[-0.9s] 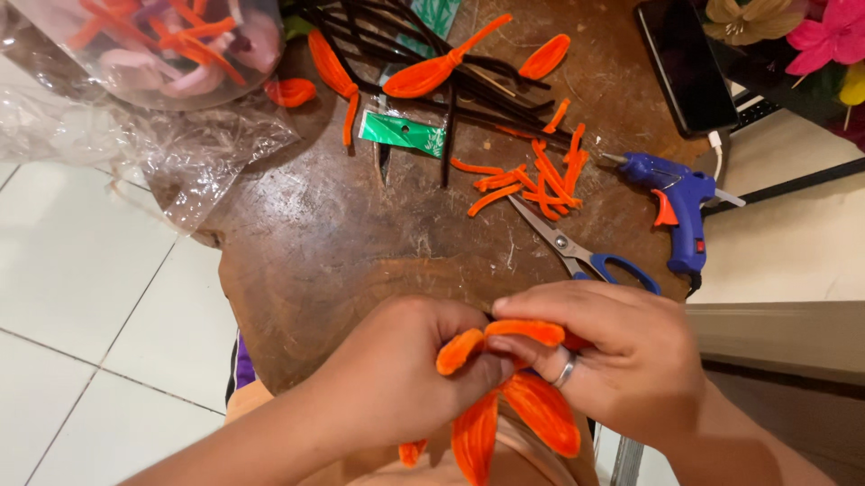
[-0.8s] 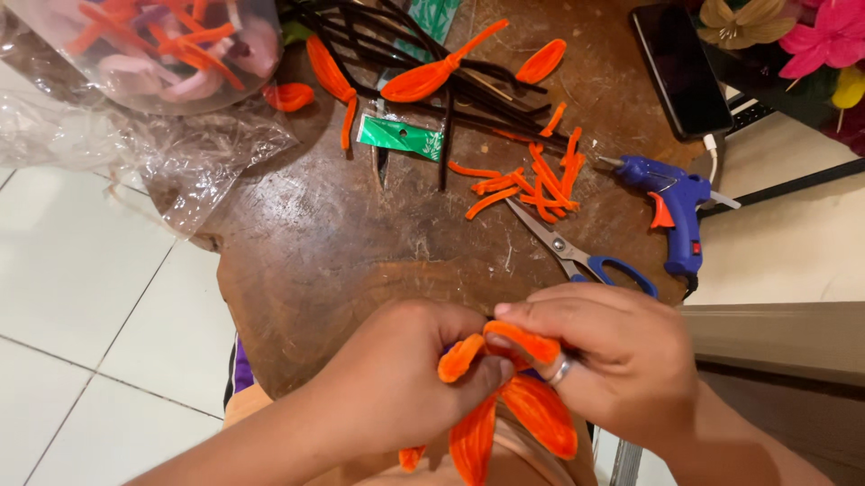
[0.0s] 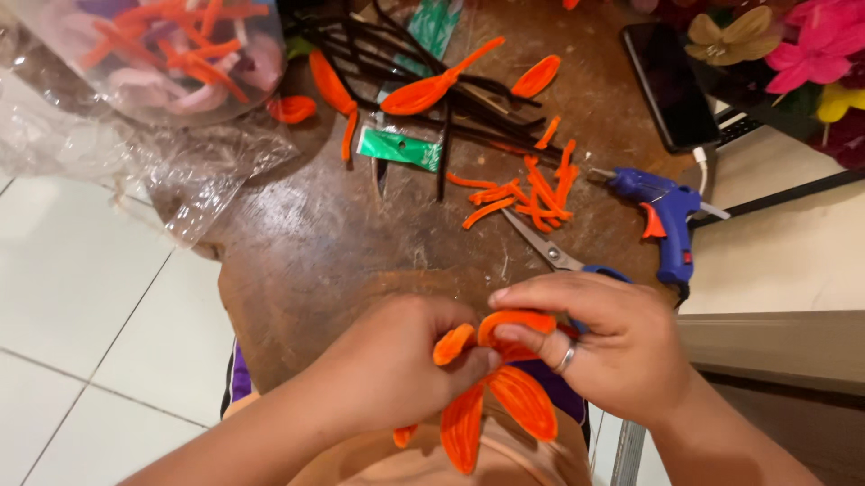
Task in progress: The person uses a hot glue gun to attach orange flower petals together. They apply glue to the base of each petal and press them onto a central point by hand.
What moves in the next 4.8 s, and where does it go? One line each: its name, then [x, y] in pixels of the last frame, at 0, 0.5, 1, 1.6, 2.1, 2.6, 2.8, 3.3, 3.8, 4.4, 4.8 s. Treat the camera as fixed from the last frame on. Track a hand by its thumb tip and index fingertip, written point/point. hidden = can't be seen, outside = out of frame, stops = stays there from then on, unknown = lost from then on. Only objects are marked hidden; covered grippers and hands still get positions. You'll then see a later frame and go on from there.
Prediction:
orange pipe-cleaner flower: [487, 370] [498, 292] [493, 327] [496, 357] [505, 366] [502, 375] [495, 358] [505, 374] [506, 373] [509, 384] [511, 376]
left hand: [497, 354]/[466, 370] [479, 324]/[495, 277] [499, 315]/[485, 332] [503, 344]/[482, 357] [517, 344]/[487, 365] [516, 358]/[486, 375] [499, 344]/[482, 357] [520, 345]/[461, 365] [514, 346]/[481, 365] [515, 368]/[504, 384] [523, 357]/[479, 383]
right hand: [504, 324]/[504, 299] [568, 276]/[584, 266] [535, 305]/[535, 258] [534, 317]/[514, 292] [525, 319]/[514, 292] [520, 327]/[507, 307] [512, 337]/[507, 284] [516, 332]/[515, 295] [525, 326]/[519, 305] [521, 338]/[511, 320] [521, 324]/[521, 290]

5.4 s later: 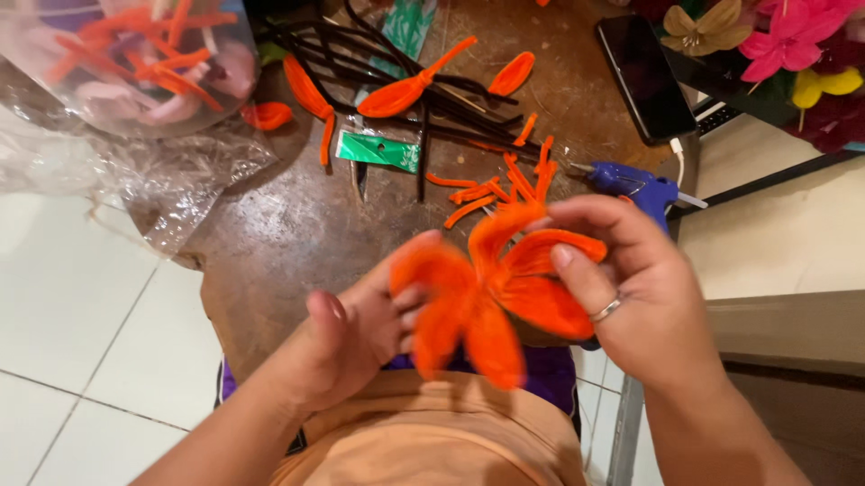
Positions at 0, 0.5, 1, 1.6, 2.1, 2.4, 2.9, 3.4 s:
orange pipe-cleaner flower: [489, 288] [482, 325] [482, 351] [483, 361] [485, 369] [488, 366] [473, 375] [475, 405]
left hand: [334, 296]/[442, 236] [477, 317]/[485, 294] [482, 339]/[477, 357] [485, 347]/[467, 375] [483, 351]/[464, 373] [495, 345]/[458, 376] [466, 373]/[502, 332] [474, 364]/[478, 341]
right hand: [556, 252]/[552, 220] [504, 292]/[501, 272] [502, 324]/[488, 304] [507, 326]/[498, 310] [503, 329]/[500, 291] [509, 316]/[497, 288] [674, 302]/[576, 247] [562, 353]/[533, 300]

